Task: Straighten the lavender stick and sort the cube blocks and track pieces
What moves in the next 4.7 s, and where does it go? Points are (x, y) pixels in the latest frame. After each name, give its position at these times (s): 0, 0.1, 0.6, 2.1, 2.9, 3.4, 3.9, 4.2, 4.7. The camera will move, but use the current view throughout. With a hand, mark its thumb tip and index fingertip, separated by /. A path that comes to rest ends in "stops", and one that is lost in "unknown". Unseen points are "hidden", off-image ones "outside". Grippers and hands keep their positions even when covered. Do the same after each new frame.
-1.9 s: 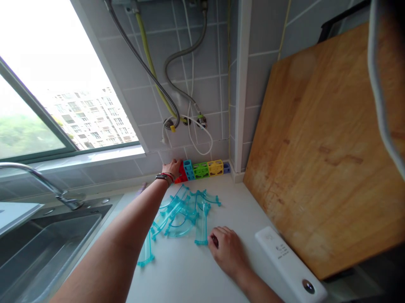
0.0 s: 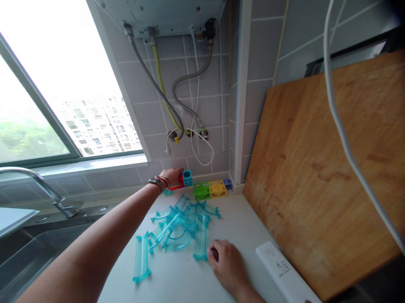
light blue cube block: hidden hidden (172, 221) (162, 262) (154, 270) (155, 285) outside outside (229, 247)
light blue cube block with round hole: (187, 178) (188, 177) (154, 225) (151, 265) (143, 274) (145, 284) (156, 288) (165, 293) (146, 276)
red cube block: (180, 180) (180, 180) (154, 250) (154, 290) (150, 299) outside outside outside outside
orange cube block: (173, 187) (173, 187) (156, 275) outside outside outside outside outside outside
left hand: (182, 185)/(183, 174) (182, 184)/(182, 175) (168, 244)/(168, 226) (156, 276)/(164, 273) (140, 291)/(153, 277) (141, 300)/(155, 282) outside/(164, 294) outside/(171, 295) (138, 292)/(162, 291)
right hand: (213, 250)/(211, 257) (213, 249)/(211, 257) (214, 242)/(215, 254) (210, 264)/(207, 270) (204, 276)/(207, 248) (205, 281)/(213, 283) outside/(184, 277) outside/(184, 302) (225, 252)/(228, 247)

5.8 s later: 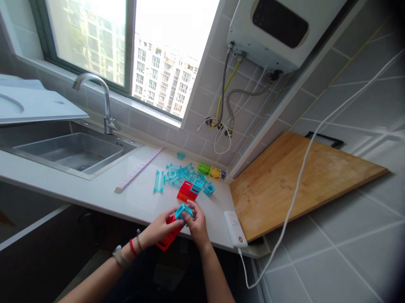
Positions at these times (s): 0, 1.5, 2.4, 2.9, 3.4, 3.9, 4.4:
light blue cube block with round hole: (184, 213) (205, 202) stops
red cube block: (174, 225) (161, 245) (216, 211) (214, 206) (213, 206) (214, 205) (213, 210)
orange cube block: (165, 242) (150, 271) (140, 247) (131, 210) (145, 178) (142, 177) (141, 179)
left hand: (183, 220)/(185, 211) (169, 254)/(172, 228) (157, 235)/(156, 230) (139, 194)/(138, 200) (154, 171)/(152, 177) (151, 175)/(150, 175) (172, 222)/(178, 218)
right hand: (184, 214)/(186, 203) (166, 259)/(171, 231) (214, 211)/(219, 205) (214, 212)/(216, 207) (214, 213)/(214, 208) (214, 212)/(214, 208) (211, 214)/(213, 216)

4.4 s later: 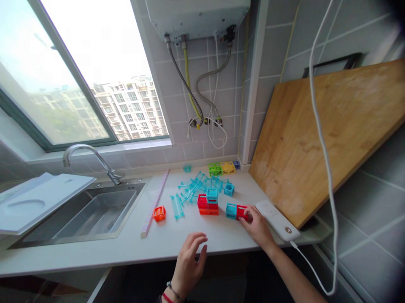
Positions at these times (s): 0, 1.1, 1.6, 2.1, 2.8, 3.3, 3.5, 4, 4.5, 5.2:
light blue cube block with round hole: (232, 210) (180, 231) (186, 235) (186, 234) (174, 190) (173, 182) stops
red cube block: (242, 212) (223, 169) (206, 166) (202, 167) stops
left hand: (204, 248)/(207, 241) (178, 237)/(176, 226) (178, 244)/(181, 228) (180, 246)/(182, 229) (176, 196)/(173, 190) (175, 186)/(171, 180) (175, 186)/(170, 178) (181, 200)/(176, 189) (191, 227)/(188, 236) (189, 231)/(189, 239)
right hand: (241, 217)/(245, 217) (219, 166)/(225, 167) (204, 167)/(206, 166) (202, 167)/(202, 164) (235, 209)/(235, 212) (233, 209)/(234, 214) (233, 209)/(234, 214) (234, 207)/(234, 213) (231, 174)/(229, 177) (218, 171)/(212, 168)

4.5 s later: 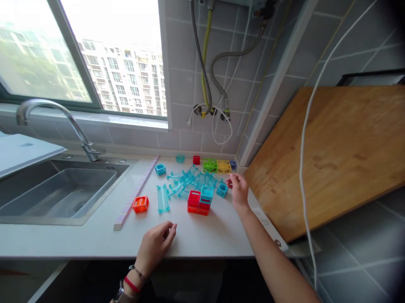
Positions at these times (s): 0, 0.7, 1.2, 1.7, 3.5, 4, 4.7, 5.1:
green and yellow cube stack: (213, 166) (213, 168) (214, 161) (216, 154) (238, 245) (229, 256) (219, 260) (231, 253)
periwinkle cube block: (233, 165) hidden hidden hidden (177, 259) (171, 249) (163, 233) (157, 231)
yellow cube block: hidden hidden hidden hidden (190, 248) (184, 251) (178, 236) (177, 230)
yellow cube block: hidden hidden hidden hidden (191, 280) (183, 279) (172, 259) (172, 254)
left hand: (176, 227)/(171, 236) (172, 231)/(171, 240) (171, 232)/(172, 240) (171, 233)/(171, 240) (168, 278)/(199, 260) (179, 251)/(192, 243) (179, 243)/(182, 230) (181, 238)/(179, 228)
right hand: (230, 175)/(227, 178) (212, 169)/(207, 164) unknown

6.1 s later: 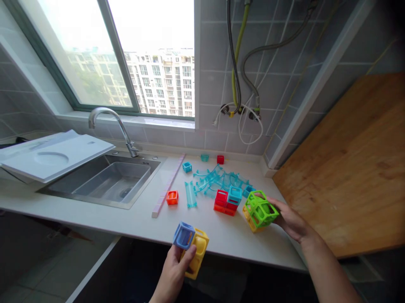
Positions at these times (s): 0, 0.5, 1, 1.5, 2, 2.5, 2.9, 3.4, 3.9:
periwinkle cube block: (184, 236) (199, 244) (216, 256) (198, 211) (202, 219) stops
yellow cube block: (199, 242) (211, 255) (221, 283) (206, 283) (189, 250) (189, 208) (190, 212) (213, 238) (224, 232)
yellow cube block: (193, 266) (201, 273) (207, 281) (191, 273) (179, 267) (188, 222) (187, 226) (193, 247) (177, 224)
left hand: (194, 244)/(194, 240) (211, 259)/(209, 250) (222, 291)/(223, 268) (207, 298)/(205, 284) (189, 255)/(191, 247) (186, 207)/(194, 211) (187, 212)/(190, 214) (204, 247)/(203, 226) (187, 226)/(187, 213)
right hand: (266, 197)/(256, 197) (283, 221)/(284, 217) (222, 262)/(216, 234) (201, 215)/(197, 204) (206, 225)/(201, 209) (210, 226)/(202, 213) (211, 222)/(210, 211) (215, 244)/(214, 224) (221, 237)/(220, 217)

